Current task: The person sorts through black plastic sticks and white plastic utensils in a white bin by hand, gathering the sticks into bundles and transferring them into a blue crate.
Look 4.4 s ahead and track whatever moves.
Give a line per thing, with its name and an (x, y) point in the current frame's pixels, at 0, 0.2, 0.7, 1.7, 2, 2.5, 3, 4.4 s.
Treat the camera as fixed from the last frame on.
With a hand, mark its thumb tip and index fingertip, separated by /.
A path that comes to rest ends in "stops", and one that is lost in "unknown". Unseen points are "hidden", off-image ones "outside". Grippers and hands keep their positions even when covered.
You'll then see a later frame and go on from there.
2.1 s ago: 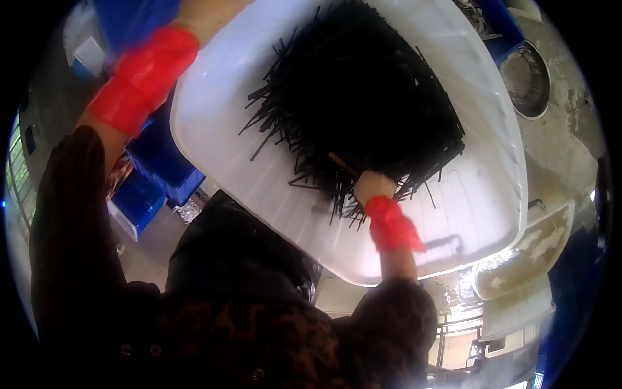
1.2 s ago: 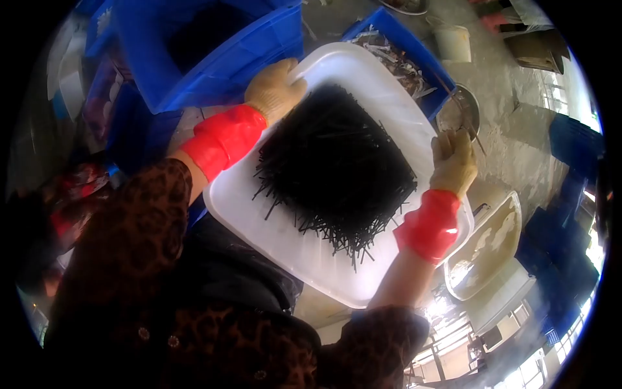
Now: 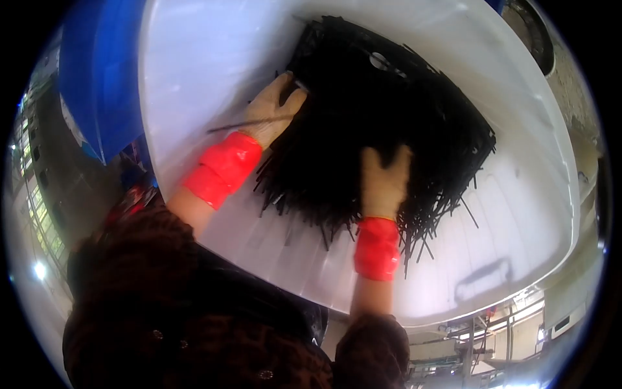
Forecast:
bundle of black sticks: hidden (331, 135) (323, 125) (314, 119) (323, 128) (321, 121) (326, 121) (331, 123)
left hand: (298, 101)/(285, 85) (282, 85)/(271, 81) (299, 83)/(301, 78) (288, 102)/(293, 95) (299, 94)/(301, 85) (281, 98)/(295, 93) (306, 96)/(300, 99) (321, 111)/(318, 108)
right hand: (369, 158)/(405, 153) (406, 148)/(422, 153) (368, 162)/(366, 134) (344, 136)/(355, 121) (366, 143)/(366, 127) (360, 132)/(362, 125) (356, 131)/(352, 119) (353, 148)/(352, 127)

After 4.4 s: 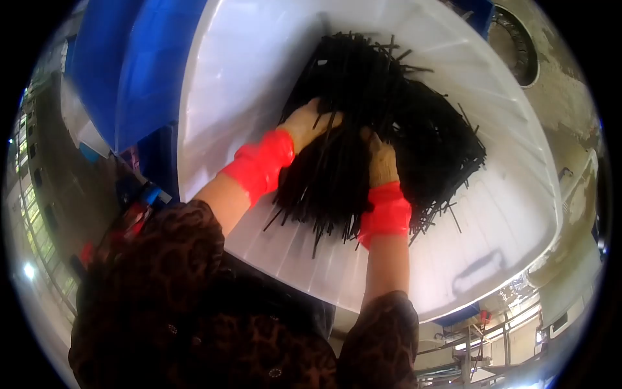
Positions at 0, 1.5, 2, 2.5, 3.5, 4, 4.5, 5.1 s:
bundle of black sticks: (345, 134) (337, 124) (354, 124) (371, 120) (371, 171) (382, 210) (386, 224) (310, 286)
left hand: (340, 123)/(335, 122) (313, 147)/(325, 142) (329, 122)/(336, 112) (368, 119)/(366, 115) (355, 186)/(381, 167) (383, 223)/(384, 172) (393, 247)/(389, 204) (262, 344)/(307, 274)
right hand: (362, 157)/(361, 139) (352, 153)/(339, 145) (369, 151)/(359, 143) (382, 129)/(377, 118) (384, 195)/(366, 190) (374, 238)/(372, 223) (379, 241)/(394, 221) (322, 304)/(321, 293)

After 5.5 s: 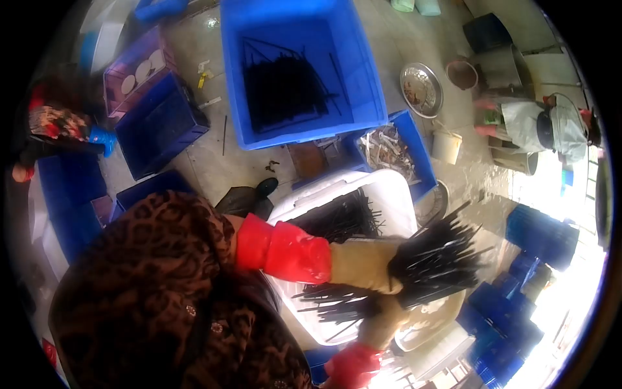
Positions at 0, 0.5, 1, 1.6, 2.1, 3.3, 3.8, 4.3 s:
bundle of black sticks: (398, 277) (403, 54) (329, 92) hidden hidden hidden hidden hidden
left hand: (397, 289)/(415, 257) (394, 26)/(390, 24) (312, 92)/(305, 84) (366, 242)/(365, 238) (348, 223)/(333, 219) (341, 221)/(332, 208) (324, 211)/(338, 215) (344, 233)/(344, 229)
right hand: (374, 304)/(379, 293) (411, 74)/(404, 70) (341, 98)/(345, 98) (370, 307)/(367, 308) (367, 285)/(361, 286) (360, 263)/(357, 264) (361, 263)/(357, 266) (359, 270)/(356, 266)

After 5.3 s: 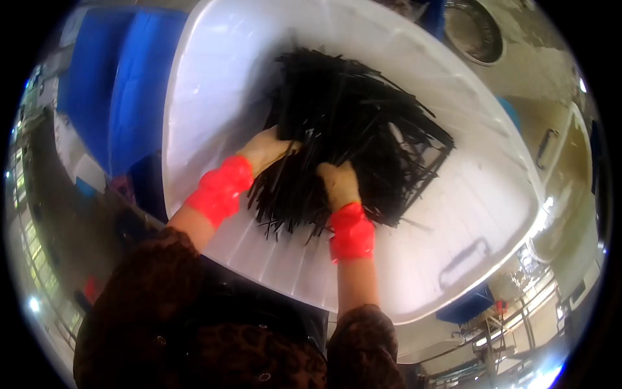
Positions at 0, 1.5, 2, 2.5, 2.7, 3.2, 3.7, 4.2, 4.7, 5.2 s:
bundle of black sticks: (311, 151) (303, 151) (309, 213) (329, 132) (331, 125) (323, 172) (315, 228) (342, 220) (293, 284) hidden
left hand: (299, 149)/(297, 142) (280, 161)/(299, 141) (305, 218)/(313, 199) (327, 134)/(307, 117) (332, 127)/(308, 111) (326, 186)/(319, 153) (317, 247)/(319, 217) (344, 249)/(339, 207) (277, 317)/(294, 272) unknown
right hand: (321, 173)/(335, 162) (312, 176)/(318, 154) (316, 222)/(318, 204) (340, 138)/(343, 130) (337, 126)/(340, 118) (337, 173)/(332, 167) (322, 239)/(320, 225) (337, 232)/(351, 209) (301, 303)/(316, 279) unknown

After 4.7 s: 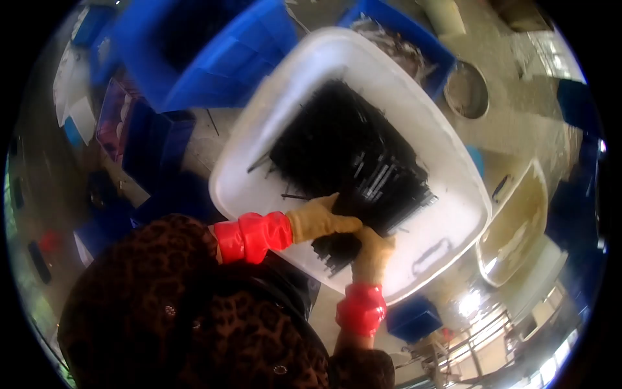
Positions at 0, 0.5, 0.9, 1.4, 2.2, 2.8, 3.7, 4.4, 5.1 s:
bundle of black sticks: (362, 216) outside (226, 21) hidden hidden hidden hidden hidden hidden
bundle of black sticks: hidden hidden hidden hidden (380, 192) (363, 173) (390, 161) (382, 159) (386, 201)
left hand: (360, 230)/(358, 212) (127, 4)/outside (216, 21)/(211, 16) (399, 164)/(398, 153) (362, 161)/(345, 148) (352, 155)/(353, 150) (379, 164)/(380, 158) (376, 155)/(380, 149) (389, 200)/(389, 183)
right hand: (363, 231)/(372, 217) outside (199, 46)/(233, 32) (437, 225)/(438, 225) (411, 231)/(413, 236) (378, 195)/(377, 186) (394, 178)/(396, 167) (388, 167)/(388, 161) (394, 211)/(394, 200)

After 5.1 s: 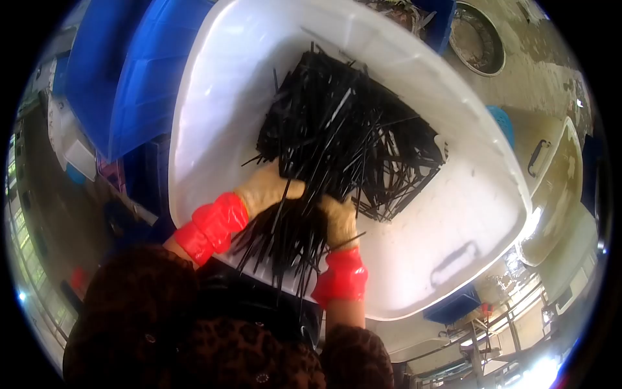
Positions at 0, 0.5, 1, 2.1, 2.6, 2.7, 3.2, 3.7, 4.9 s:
bundle of black sticks: (309, 190) (336, 153) (354, 118) (327, 223) (58, 127) hidden (113, 80) hidden hidden
left hand: (307, 188)/(315, 162) (337, 161)/(341, 146) (347, 131)/(353, 116) (328, 242)/(326, 213) (22, 200)/(84, 76) unknown
right hand: (324, 201)/(323, 185) (347, 165)/(335, 164) (364, 130)/(354, 127) (337, 233)/(339, 219) (83, 172)/(76, 138) unknown

